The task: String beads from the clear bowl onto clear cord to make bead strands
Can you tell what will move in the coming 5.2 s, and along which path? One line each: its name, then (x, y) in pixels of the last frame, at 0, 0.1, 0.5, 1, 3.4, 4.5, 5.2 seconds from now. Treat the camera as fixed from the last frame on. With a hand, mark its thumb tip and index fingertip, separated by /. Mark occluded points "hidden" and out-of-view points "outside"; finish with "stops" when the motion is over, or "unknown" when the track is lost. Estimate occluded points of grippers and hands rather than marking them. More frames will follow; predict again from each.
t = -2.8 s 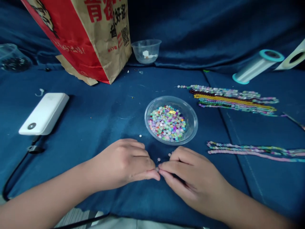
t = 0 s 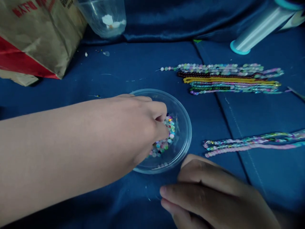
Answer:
clear cord with pale pink beads: (163, 165) (163, 165) hidden hidden (162, 175) (160, 185) (161, 182)
left hand: (148, 143)/(151, 143) (149, 144)/(151, 145) (159, 148)/(154, 147) (143, 159)/(157, 147) (151, 132)/(146, 134) (139, 193)/(142, 186) (140, 199)/(147, 196)

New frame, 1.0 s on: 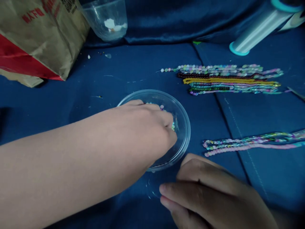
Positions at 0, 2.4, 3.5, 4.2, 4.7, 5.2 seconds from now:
clear cord with pale pink beads: hidden (162, 172) (160, 182) (161, 179) stops
pale cream bead: hidden hidden (139, 182) (140, 187) (140, 193) (141, 193)
left hand: (144, 158)/(157, 146) (151, 131)/(146, 133) (140, 190)/(142, 183) (140, 196)/(147, 192) (139, 201)/(147, 198) (142, 203)/(148, 195)
right hand: (169, 190)/(162, 198) (172, 192)/(158, 201) (167, 199)/(154, 208) (167, 203)/(155, 212) (166, 202)/(155, 219) (164, 202)/(157, 222)

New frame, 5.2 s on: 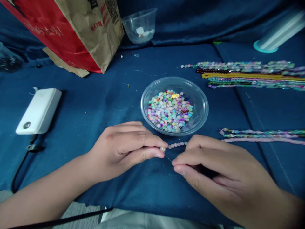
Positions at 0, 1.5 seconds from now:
pale cream bead: (163, 149) (158, 163)
right hand: (181, 161)/(175, 172) (175, 164)/(165, 168)

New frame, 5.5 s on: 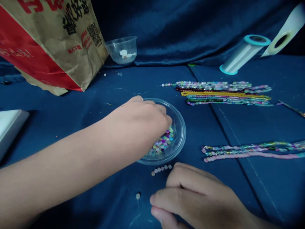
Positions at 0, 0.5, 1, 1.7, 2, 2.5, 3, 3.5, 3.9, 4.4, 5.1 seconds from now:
clear cord with pale pink beads: hidden (162, 169) (160, 170) (155, 177) stops
pale cream bead: hidden (138, 197) (133, 199) (121, 213) (121, 213) (121, 213) (121, 213) hidden hidden hidden hidden
pale pink bead: hidden hidden (131, 159) (131, 165) (135, 174) (134, 172) (137, 178) hidden hidden hidden hidden
left hand: (154, 128)/(157, 130) (156, 123)/(156, 125) (131, 162)/(135, 154) (134, 171)/(134, 167) (137, 179)/(139, 178) (136, 179)/(136, 171) (136, 180)/(139, 178) (136, 190)/(142, 181) (130, 210)/(149, 195) (133, 212)/(152, 201) (144, 201)/(154, 193)

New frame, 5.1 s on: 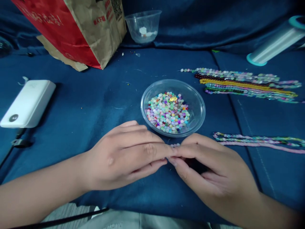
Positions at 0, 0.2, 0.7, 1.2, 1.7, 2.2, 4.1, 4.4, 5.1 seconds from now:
clear cord with pale pink beads: (174, 145) (174, 146) (174, 145) (173, 146) (174, 148) (178, 150) hidden (175, 142) (177, 142)
pale peach bead: (166, 148) (166, 148) (166, 148) (166, 148) (169, 151) (181, 150) hidden hidden hidden
pale cream bead: hidden hidden hidden hidden (162, 164) (194, 156) hidden hidden hidden
pale pink bead: hidden hidden hidden hidden (162, 159) (190, 153) hidden hidden hidden
left hand: (164, 161)/(176, 154) (164, 160)/(175, 157) (161, 160)/(173, 157) (159, 176)/(163, 175) unknown
right hand: (178, 155)/(170, 161) (177, 155)/(169, 161) (177, 156)/(169, 164) (170, 167)/(161, 171) (191, 151)/(180, 152) (198, 152)/(187, 147) unknown

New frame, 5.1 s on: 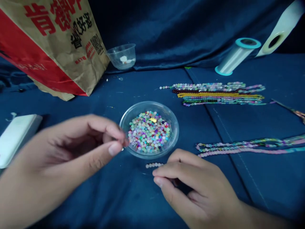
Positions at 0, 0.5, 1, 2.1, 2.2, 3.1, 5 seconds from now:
clear cord with pale pink beads: (155, 165) (148, 171) (149, 170) (149, 171) (149, 171) (149, 170) (144, 171)
pale pink bead: hidden (131, 163) (136, 170) (137, 172) (136, 172) (136, 173) hidden
right hand: (163, 175)/(153, 181) (160, 176)/(150, 183) (162, 177)/(152, 182) (163, 180)/(154, 186) (163, 180)/(153, 186) (163, 177)/(153, 181) (155, 191)/(143, 180)

